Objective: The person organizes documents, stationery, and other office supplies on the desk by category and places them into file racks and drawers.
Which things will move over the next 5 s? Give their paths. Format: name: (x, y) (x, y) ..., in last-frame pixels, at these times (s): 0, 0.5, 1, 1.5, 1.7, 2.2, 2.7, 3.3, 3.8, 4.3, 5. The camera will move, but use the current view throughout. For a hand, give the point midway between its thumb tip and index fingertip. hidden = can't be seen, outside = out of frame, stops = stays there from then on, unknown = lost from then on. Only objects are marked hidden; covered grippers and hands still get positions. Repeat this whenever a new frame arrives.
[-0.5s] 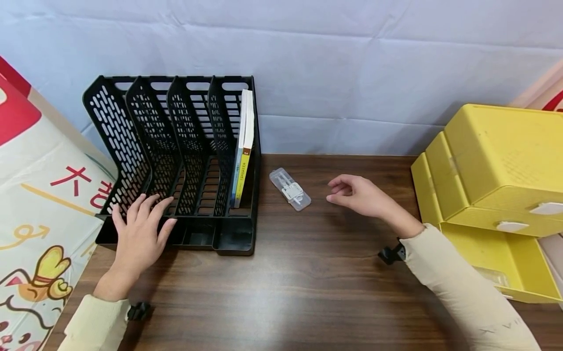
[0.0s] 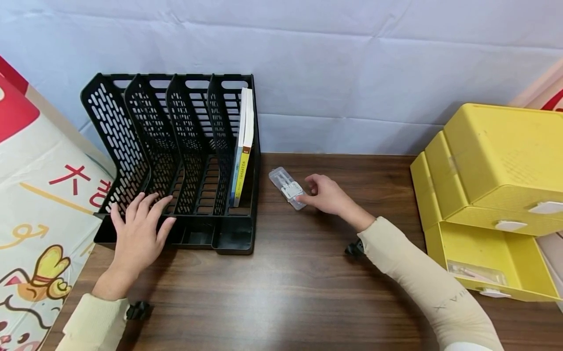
clear plastic compass case: (289, 188) (289, 188) (289, 188) (286, 192) (289, 194) (310, 200) (334, 208) (372, 210) (407, 222) (428, 247) (468, 254)
right hand: (308, 189) (297, 194) (301, 193) (302, 195) (306, 197) (327, 202) (350, 210) (388, 213) (423, 223) (446, 245) (488, 253)

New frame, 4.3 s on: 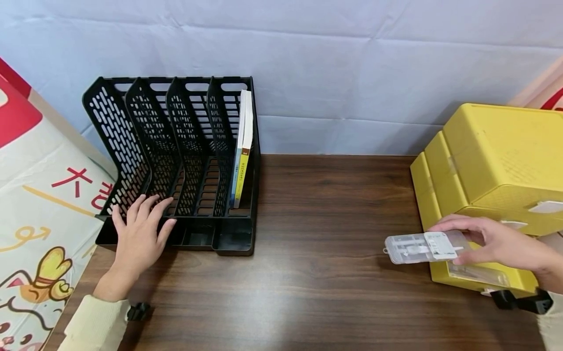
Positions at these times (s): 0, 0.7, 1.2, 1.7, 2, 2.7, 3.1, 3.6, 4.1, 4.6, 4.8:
clear plastic compass case: (428, 247) (469, 254) (484, 252) (490, 252) (485, 251) (477, 251) stops
right hand: (446, 245) (488, 253) (504, 254) (510, 252) (502, 250) (491, 256) (484, 256) (485, 255) (488, 248) (503, 244) (508, 242)

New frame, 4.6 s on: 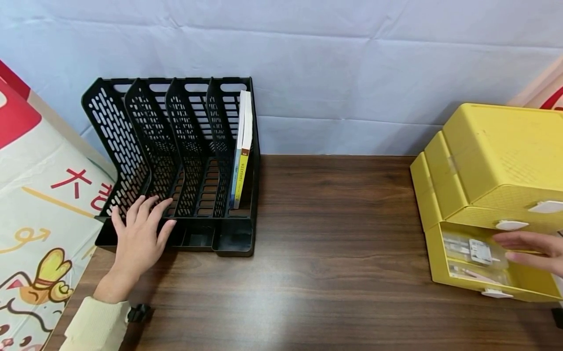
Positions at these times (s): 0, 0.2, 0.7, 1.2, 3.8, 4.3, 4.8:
yellow drawer with white handle: (493, 262) (493, 262) (493, 262) (493, 262) hidden hidden (491, 247)
right hand: (503, 244) (508, 242) (521, 254) (515, 288) unknown

